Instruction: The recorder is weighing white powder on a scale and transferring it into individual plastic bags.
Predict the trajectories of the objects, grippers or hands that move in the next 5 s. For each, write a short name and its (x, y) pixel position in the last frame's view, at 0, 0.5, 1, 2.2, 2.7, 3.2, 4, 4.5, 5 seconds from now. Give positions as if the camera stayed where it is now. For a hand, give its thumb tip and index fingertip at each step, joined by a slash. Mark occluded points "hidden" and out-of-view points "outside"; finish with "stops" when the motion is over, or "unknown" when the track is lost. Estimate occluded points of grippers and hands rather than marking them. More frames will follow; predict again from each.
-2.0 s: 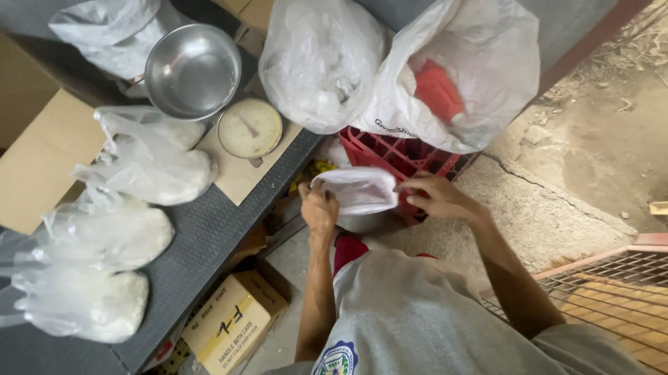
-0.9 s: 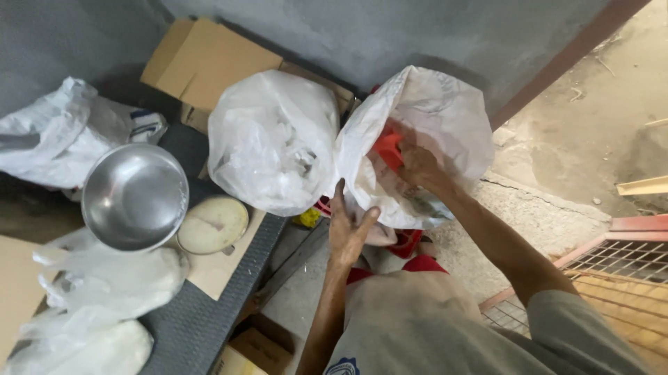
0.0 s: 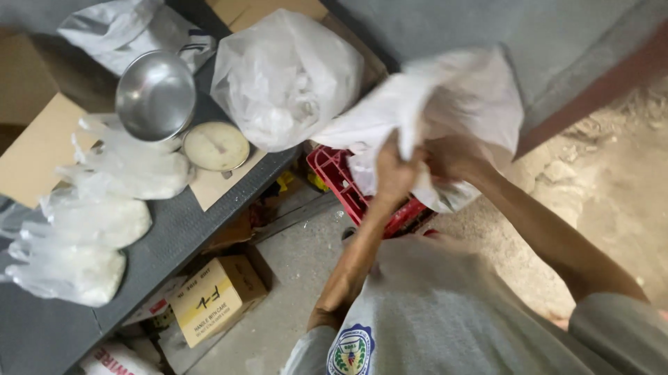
small translucent plastic bag: (363, 172) hidden hidden (339, 181) (340, 205) (339, 198) (350, 205) (282, 138) (381, 143)
red plastic scoop: (402, 123) (400, 126) (402, 108) hidden (380, 137) (403, 149) (408, 141) (433, 145) (493, 126)
white woven sack with black lettering: (433, 125) (413, 132) (417, 134) (408, 123) (398, 129) (395, 125) (394, 135) (399, 141) (399, 141)
left hand: (418, 149)/(411, 134) (347, 172)/(338, 157) (349, 165)/(335, 150) (397, 176)/(393, 152) (328, 160)/(312, 146) (326, 153)/(313, 141) (327, 154)/(311, 145) (305, 140)/(282, 105) (375, 123)/(366, 103)
right hand: (420, 154)/(423, 156) (422, 128)/(421, 135) (404, 129)/(408, 116) (375, 155)/(371, 141) (399, 152)/(402, 145) (422, 165)/(427, 155) (428, 156)/(433, 147) (456, 157)/(462, 152) (517, 143)/(527, 143)

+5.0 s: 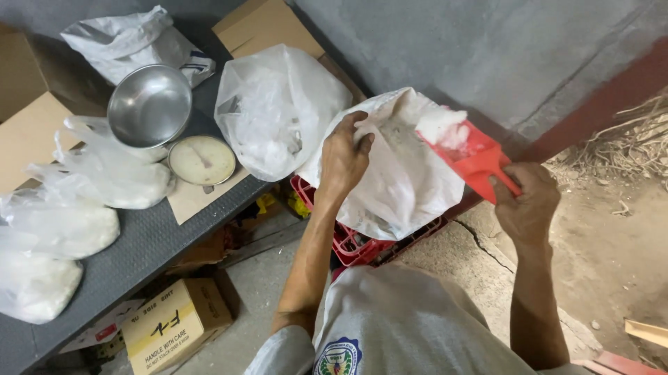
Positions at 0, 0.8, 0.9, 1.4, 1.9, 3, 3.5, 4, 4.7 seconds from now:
small translucent plastic bag: (374, 156) (414, 146) (401, 140) (399, 149) (371, 176) (345, 184) (351, 183) (360, 178) (355, 179)
red plastic scoop: (473, 156) (432, 188) (426, 187) (430, 163) (405, 179) (388, 181) (403, 179) (400, 165) (404, 177)
left hand: (371, 137)/(366, 118) (409, 126)/(409, 132) (415, 139)/(417, 142) (401, 167)/(403, 164) (352, 163)/(364, 156) (322, 171)/(332, 163) (327, 171)/(335, 167) stops
right hand: (491, 175)/(500, 176) (453, 202)/(458, 201) (445, 200)/(450, 199) (448, 168)/(447, 166) (413, 184)/(400, 182) (393, 190)/(387, 187) (426, 179)/(425, 174) (418, 175)/(413, 162) (368, 172)/(375, 157)

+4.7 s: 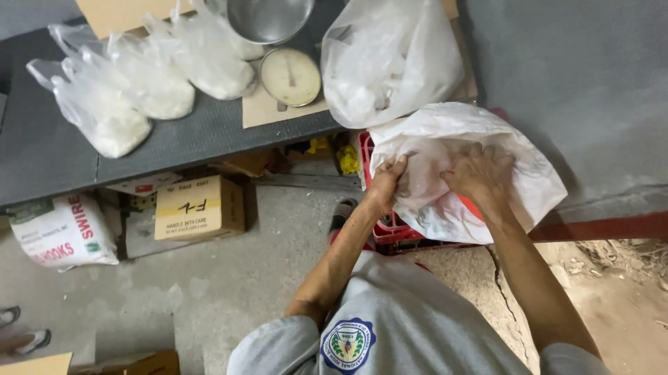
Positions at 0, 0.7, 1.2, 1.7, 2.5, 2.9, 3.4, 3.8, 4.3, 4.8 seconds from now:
small translucent plastic bag: (423, 174) (452, 172) (438, 156) (312, 20) outside outside outside (261, 6) outside outside
red plastic scoop: (467, 195) (466, 211) stops
left hand: (403, 156)/(415, 155) (415, 148)/(430, 147) (404, 119)/(422, 130) outside outside outside outside outside (220, 10)/outside outside
right hand: (439, 174)/(454, 163) (489, 137)/(485, 122) unknown

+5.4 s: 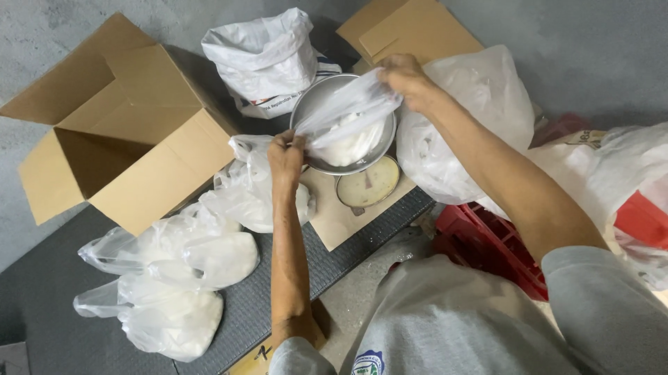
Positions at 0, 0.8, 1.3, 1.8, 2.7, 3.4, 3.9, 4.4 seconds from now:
small translucent plastic bag: (348, 122) (346, 129) (344, 132) (369, 123) stops
red plastic scoop: (643, 220) (643, 220) (643, 220) (643, 220) (651, 265) (652, 252) (658, 223) (649, 197)
white woven sack with black lettering: (611, 196) (611, 196) (611, 196) (611, 196) outside (656, 232) outside outside
left hand: (302, 136)/(299, 134) (319, 124)/(321, 102) (328, 157)/(326, 123) (423, 151)/(403, 118) outside outside outside (645, 142)/outside
right hand: (379, 78)/(374, 71) (375, 157)/(365, 152) (371, 142)/(363, 114) (557, 190)/(547, 175) (639, 252)/(655, 235) (643, 273)/(665, 265) (651, 231)/(662, 226) (664, 191)/outside

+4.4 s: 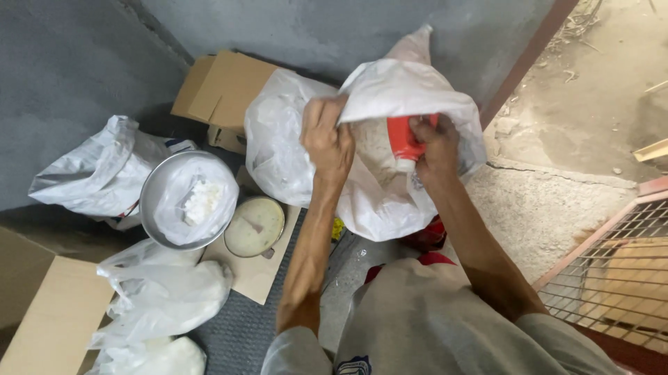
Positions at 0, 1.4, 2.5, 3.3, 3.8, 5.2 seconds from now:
red plastic scoop: (409, 135) hidden (451, 123) (485, 122) (500, 74) (445, 136)
white woven sack with black lettering: (405, 146) (402, 135) (432, 128) (465, 131) (467, 120) (473, 121)
left hand: (340, 120)/(347, 103) (320, 143)/(322, 127) (401, 157)/(357, 128) (436, 125)/(412, 99) (460, 129)/(444, 114) (443, 120)/(426, 112)
right hand: (414, 126)/(421, 116) (418, 123)/(424, 115) (456, 141)/(474, 121) (503, 119)/(500, 106) (514, 80)/(523, 62) (454, 146)/(450, 131)

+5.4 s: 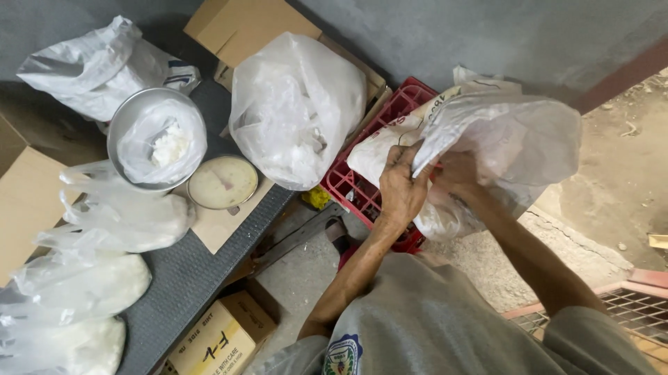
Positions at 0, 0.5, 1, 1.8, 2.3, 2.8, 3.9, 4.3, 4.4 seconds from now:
red plastic scoop: (435, 167) (445, 174) (456, 176) (472, 181) (474, 170) (433, 163) (144, 153) (132, 146) (129, 148)
white woven sack with black lettering: (475, 151) (483, 158) (485, 164) (491, 164) (464, 153) (419, 166) (318, 164) stops
left hand: (433, 160)/(421, 141) (423, 148)/(410, 133) (414, 140)/(396, 129) (413, 123)/(406, 111) (378, 112)/(368, 106) (350, 138)/(342, 127) (88, 169)/(78, 168) (100, 158)/(96, 158) (102, 152)/(97, 153)
right hand: (432, 177)/(436, 158) (448, 184)/(452, 171) (469, 195)/(477, 190) (490, 203)/(501, 196) (499, 195)/(510, 185) (463, 190)/(474, 180) (169, 157)/(170, 144) (155, 146)/(153, 130) (149, 146)/(145, 128)

